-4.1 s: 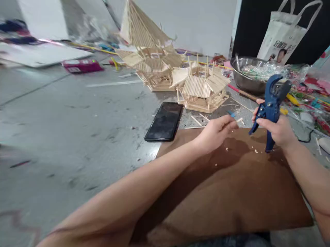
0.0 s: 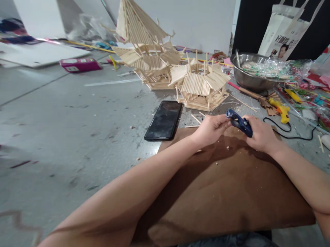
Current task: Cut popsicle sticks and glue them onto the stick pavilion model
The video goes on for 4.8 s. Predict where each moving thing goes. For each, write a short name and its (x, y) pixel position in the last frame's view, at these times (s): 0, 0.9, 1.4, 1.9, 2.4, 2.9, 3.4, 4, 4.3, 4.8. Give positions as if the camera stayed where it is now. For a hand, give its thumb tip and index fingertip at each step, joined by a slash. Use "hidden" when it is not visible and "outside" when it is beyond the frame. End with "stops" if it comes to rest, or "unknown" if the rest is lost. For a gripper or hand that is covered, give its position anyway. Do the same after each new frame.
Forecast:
trimmed wooden stick: hidden hidden hidden hidden hidden (232, 119) (228, 114) (181, 80) (180, 86) (181, 84)
left hand: (231, 123)/(226, 131) (230, 122)/(227, 126) (233, 122)/(227, 133) (232, 123)/(226, 134) (232, 123)/(226, 133) (233, 121)/(228, 130) (230, 117)/(232, 116) (182, 84)/(180, 91) (180, 93)/(178, 95) (181, 89)/(178, 91)
right hand: (245, 133)/(241, 121) (244, 134)/(243, 126) (245, 135)/(238, 120) (245, 134)/(240, 121) (245, 135)/(242, 125) (245, 130)/(246, 125) (242, 126)/(250, 115) (242, 127)/(246, 119) stops

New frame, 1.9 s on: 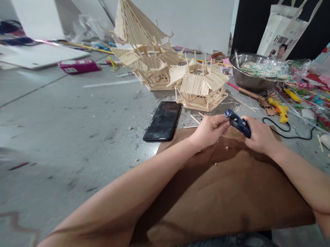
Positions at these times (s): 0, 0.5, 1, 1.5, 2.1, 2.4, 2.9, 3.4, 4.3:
trimmed wooden stick: hidden hidden (231, 119) (227, 114) (179, 80) (179, 87) (180, 85) (180, 84) (184, 84)
left hand: (231, 123)/(225, 134) (230, 123)/(225, 133) (232, 121)/(226, 130) (229, 118)/(230, 116) (180, 84)/(178, 91) (179, 93)/(176, 96) (179, 90)/(177, 92) (180, 90)/(179, 90) (181, 90)/(180, 91)
right hand: (244, 134)/(239, 121) (244, 135)/(241, 125) (244, 130)/(245, 125) (241, 126)/(249, 115) (241, 127)/(246, 119) stops

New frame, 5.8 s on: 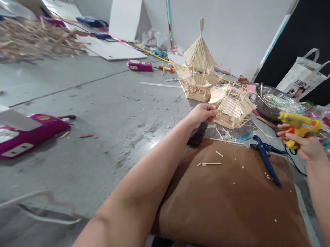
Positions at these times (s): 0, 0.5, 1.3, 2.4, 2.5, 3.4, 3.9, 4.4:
yellow hot glue gun: (299, 126) (244, 101) (239, 98) (240, 94) (242, 94) (244, 99) stops
left hand: (221, 112)/(216, 114) (213, 110)/(211, 112) (215, 109)/(212, 111) stops
right hand: (285, 133)/(284, 127) (239, 111)/(244, 114) (234, 108)/(238, 105) (236, 104)/(238, 99) (237, 104)/(239, 99) (238, 105)/(241, 108) stops

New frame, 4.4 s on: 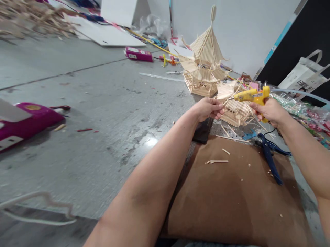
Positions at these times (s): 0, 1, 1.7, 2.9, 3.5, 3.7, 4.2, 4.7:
yellow hot glue gun: (255, 96) (258, 96) (255, 96) (254, 96) (251, 102) (255, 99) stops
right hand: (247, 103)/(252, 105) (249, 103)/(255, 106) (245, 105)/(251, 105) (245, 104)/(249, 106) (244, 110)/(246, 108) (246, 107)/(250, 108) stops

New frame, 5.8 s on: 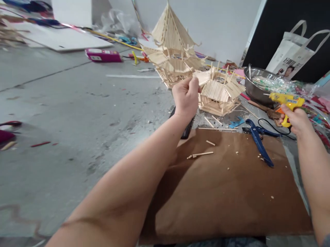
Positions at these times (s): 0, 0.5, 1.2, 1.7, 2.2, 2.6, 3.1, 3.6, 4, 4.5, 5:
yellow hot glue gun: (289, 104) (287, 117) (285, 122) stops
long wooden stick: (217, 129) (217, 129) (227, 130) (225, 125) (186, 108) (190, 107) (187, 102) (217, 135) (211, 134) stops
short wooden stick: (210, 143) (210, 143) (210, 143) (210, 143) (210, 143) (210, 143) (210, 143) (210, 143) (206, 121) (201, 90) (201, 89)
right hand: (279, 106)/(282, 110) (281, 120)/(286, 124) (259, 125)/(260, 127) (253, 140)/(263, 142) stops

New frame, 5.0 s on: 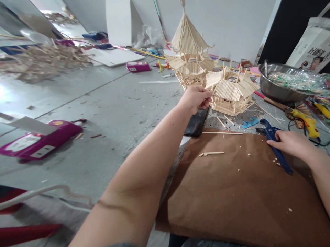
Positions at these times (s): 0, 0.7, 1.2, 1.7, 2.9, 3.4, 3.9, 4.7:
yellow hot glue gun: (307, 121) (307, 121) (307, 121) (307, 121) hidden (329, 91) (250, 72) (234, 78)

